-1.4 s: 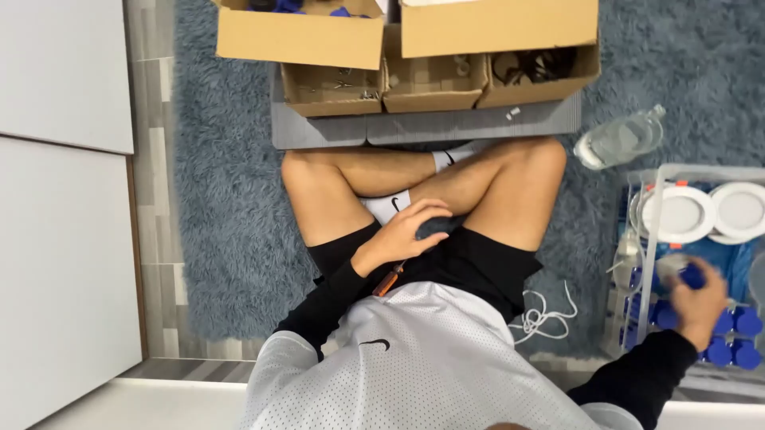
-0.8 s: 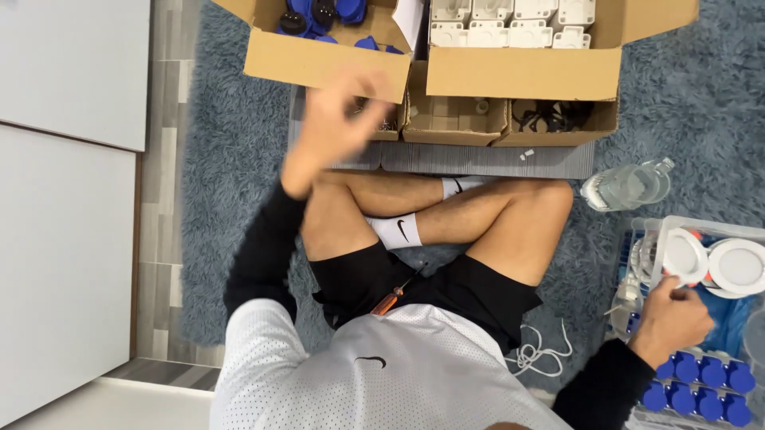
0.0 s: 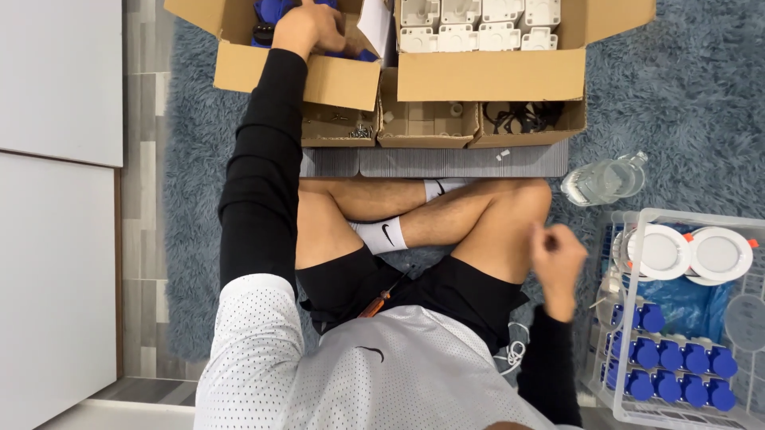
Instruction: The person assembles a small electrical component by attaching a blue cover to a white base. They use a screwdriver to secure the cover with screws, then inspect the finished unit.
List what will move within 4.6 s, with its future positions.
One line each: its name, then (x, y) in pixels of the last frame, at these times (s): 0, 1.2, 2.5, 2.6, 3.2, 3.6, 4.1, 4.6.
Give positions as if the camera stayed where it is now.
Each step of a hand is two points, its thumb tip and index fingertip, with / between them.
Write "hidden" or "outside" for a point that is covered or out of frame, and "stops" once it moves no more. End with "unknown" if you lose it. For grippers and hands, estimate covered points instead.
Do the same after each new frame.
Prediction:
blue socket cover with black insert: hidden (336, 141) (404, 178) (403, 178) (399, 170) (395, 162) (402, 164) (405, 165)
black rubber gasket: hidden hidden hidden hidden (462, 175) (408, 187) (405, 164) (409, 165)
left hand: (352, 54)/(337, 29) (336, 163)/(318, 130) (411, 194)/(409, 171) (412, 194)/(410, 171) (412, 197)/(406, 172) (396, 197)/(400, 200) (389, 171)/(397, 173) (396, 174)/(402, 176)
right hand: (537, 227)/(542, 242) (507, 153)/(504, 138) (526, 131)/(516, 124) (529, 130)/(518, 115) (483, 182)/(479, 181) (425, 197)/(423, 195) (420, 171)/(416, 169) (420, 174)/(416, 171)

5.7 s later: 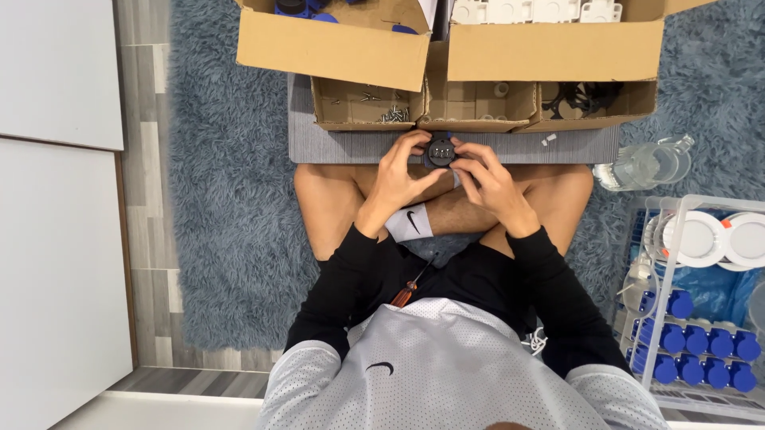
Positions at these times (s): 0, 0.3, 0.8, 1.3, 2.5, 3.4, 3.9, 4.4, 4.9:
blue socket cover with black insert: (440, 152) (441, 151) (449, 176) (449, 193) (420, 209) (390, 206) (391, 202) (393, 206) (388, 198)
black rubber gasket: (440, 152) (441, 151) (449, 178) (449, 194) (421, 210) (393, 206) (393, 202) (396, 206) (391, 197)
left hand: (443, 168)/(428, 137) (444, 169)/(429, 138) (446, 191)/(442, 164) (448, 208)/(441, 182) (402, 202)/(413, 180) (369, 201)/(385, 173) (369, 197)/(381, 172) (375, 204)/(384, 177) (394, 223)/(379, 177)
right hand: (454, 166)/(453, 164) (455, 167)/(452, 165) (465, 167)/(460, 163) (464, 184)/(462, 179) (474, 175)/(473, 169) unknown

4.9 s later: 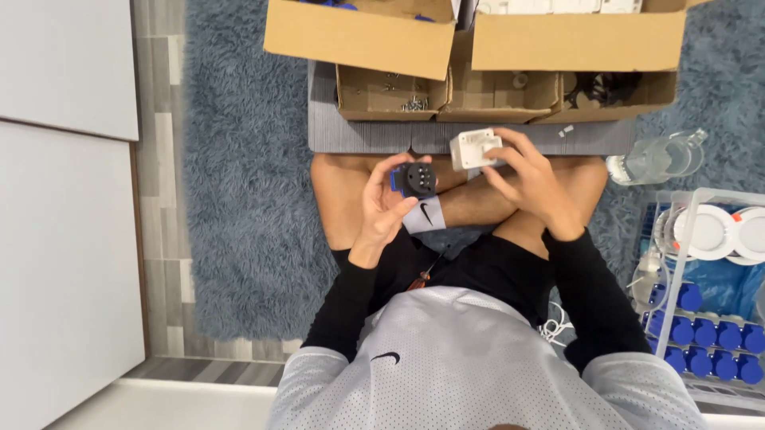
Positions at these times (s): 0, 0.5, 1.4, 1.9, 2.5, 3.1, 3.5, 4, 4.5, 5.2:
blue socket cover with black insert: (415, 179) (433, 181) (447, 193) (446, 197) (445, 199) (454, 194) stops
black rubber gasket: (416, 179) (434, 181) (447, 193) (446, 197) (445, 199) (454, 194) (454, 195) (448, 194) (451, 195) (452, 198)
left hand: (418, 205)/(404, 158) (442, 208)/(420, 169) (452, 209)/(433, 182) (462, 214)/(432, 190) (459, 215)/(432, 194) (471, 208)/(437, 187) (470, 206)/(437, 189) (462, 206)/(432, 180) (465, 213)/(439, 178) (465, 219)/(440, 176)
right hand: (488, 170)/(490, 155) (481, 192)/(489, 179) (452, 207)/(455, 206) (450, 215)/(455, 215) (448, 219)/(453, 217) (463, 212)/(462, 208) (462, 214)/(461, 211) (462, 223)/(455, 216) (465, 224)/(456, 217) (467, 202)/(471, 208)

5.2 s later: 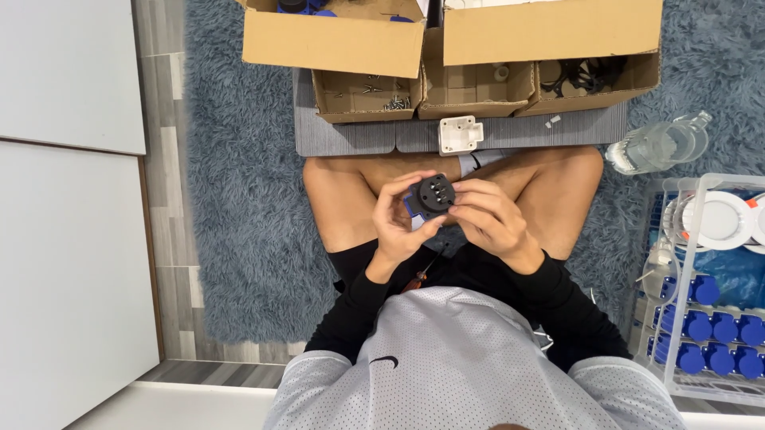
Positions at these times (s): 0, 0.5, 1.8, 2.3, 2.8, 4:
blue socket cover with black insert: (430, 196) (426, 193) (460, 134) (460, 136) (458, 136) (399, 204)
white socket base: (459, 135) (459, 135) (462, 140) (462, 144) (459, 144) (402, 188)
left hand: (447, 216)/(420, 175) (441, 208)/(420, 170) (463, 152)/(464, 116) (467, 155)/(465, 118) (462, 148)/(461, 123) (411, 213)/(399, 175)
right hand: (445, 198)/(448, 205) (443, 202)/(446, 204) (462, 154)/(480, 122) (460, 155)/(489, 113) (459, 157)/(479, 121) (459, 111)/(456, 82)

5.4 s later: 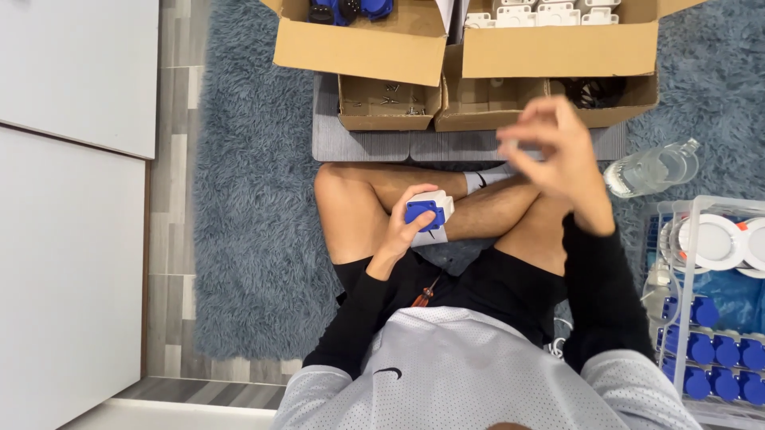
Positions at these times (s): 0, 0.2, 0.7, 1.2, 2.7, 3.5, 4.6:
blue socket cover with black insert: (424, 215) (433, 214) (442, 217) (443, 217) (465, 150) (470, 143) (474, 138)
white socket base: (433, 203) (440, 202) (449, 206) (450, 205) (468, 156) (469, 152) (471, 149)
small white cable grommet: (507, 146) (479, 190) (472, 206) (468, 208) hidden hidden hidden
orange-handled screwdriver: (426, 294) (426, 294) (426, 294) (426, 294) (419, 299) (537, 191) (498, 96)
left hand: (437, 217)/(436, 189) (447, 217)/(444, 187) (454, 216)/(452, 190) (458, 217)/(453, 190) (482, 172)/(461, 130) (477, 164)/(452, 126) (410, 117)/(393, 93)
right hand: (499, 154)/(498, 139) (481, 201)/(480, 188) (474, 212)/(472, 201) (472, 215)/(468, 211) (428, 307)/(414, 296) (552, 195)/(579, 182) (527, 90)/(554, 74)

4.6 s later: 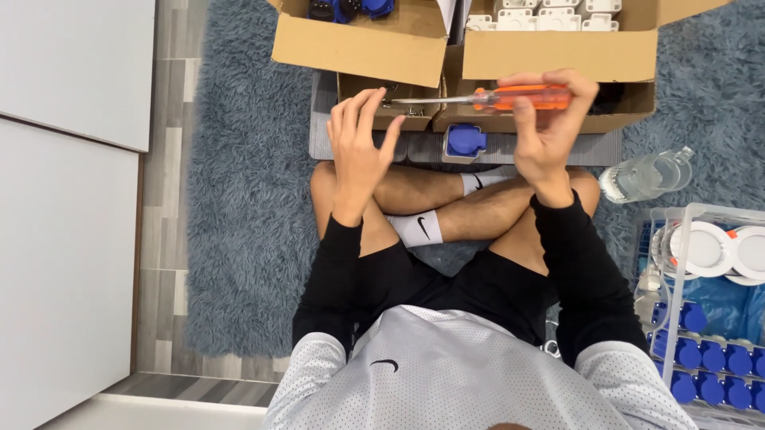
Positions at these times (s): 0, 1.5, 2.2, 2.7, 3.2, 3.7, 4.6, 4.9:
orange-handled screwdriver: (490, 99) (538, 122) (557, 94) (548, 73) (516, 69) (506, 70) (506, 80) (509, 74)
small metal screw: (386, 102) (417, 123) (482, 127) (474, 128) stops
left hand: (402, 118)/(385, 93) (405, 128)/(410, 117) (476, 162)/(464, 127) (472, 154)/(466, 141) stops
right hand: (517, 94)/(545, 80) (559, 121)/(598, 99) (571, 78)/(619, 54) (547, 70)/(595, 21) (503, 73)/(534, 14) (518, 80)/(512, 18) (524, 86)/(513, 20) (489, 81)/(519, 23)

